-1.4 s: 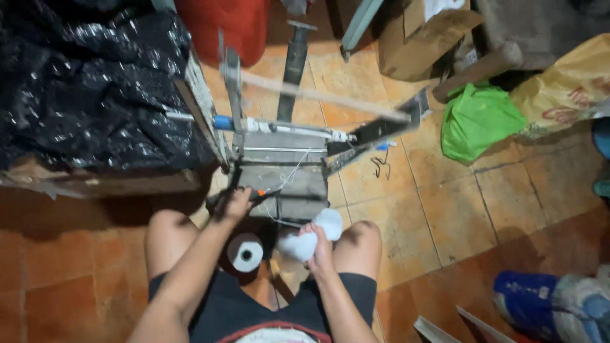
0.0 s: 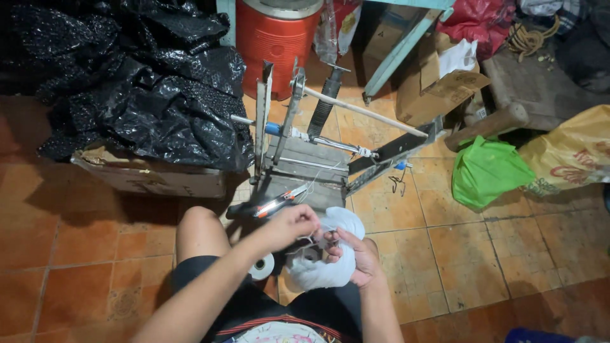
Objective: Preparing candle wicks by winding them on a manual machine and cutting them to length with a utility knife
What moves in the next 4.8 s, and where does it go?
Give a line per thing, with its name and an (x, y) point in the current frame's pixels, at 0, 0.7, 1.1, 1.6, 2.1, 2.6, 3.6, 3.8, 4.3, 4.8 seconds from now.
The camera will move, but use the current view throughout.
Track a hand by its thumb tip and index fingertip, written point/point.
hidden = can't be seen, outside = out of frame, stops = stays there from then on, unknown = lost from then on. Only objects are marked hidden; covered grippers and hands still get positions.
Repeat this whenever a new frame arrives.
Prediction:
white wick string bundle: (326, 255) (363, 259) (310, 263) (331, 242) (339, 230) (287, 274) (306, 238) (301, 233) (315, 230) (342, 188)
left hand: (320, 226)/(319, 228) (259, 141)/(269, 141) (419, 187)/(415, 190) (294, 259)/(297, 264) (269, 242)/(272, 247) (297, 226)/(298, 229) (326, 220)/(328, 221) (326, 232)/(323, 232) (299, 244)/(300, 247) (334, 191)/(337, 192)
right hand: (338, 230)/(332, 237) (359, 232)/(358, 240) (299, 261)/(306, 264) (332, 259)/(315, 243) (349, 220)/(321, 219) (297, 280)/(307, 291) (319, 222)/(311, 224) (321, 222)/(309, 229) (330, 216)/(311, 219) (357, 180)/(353, 181)

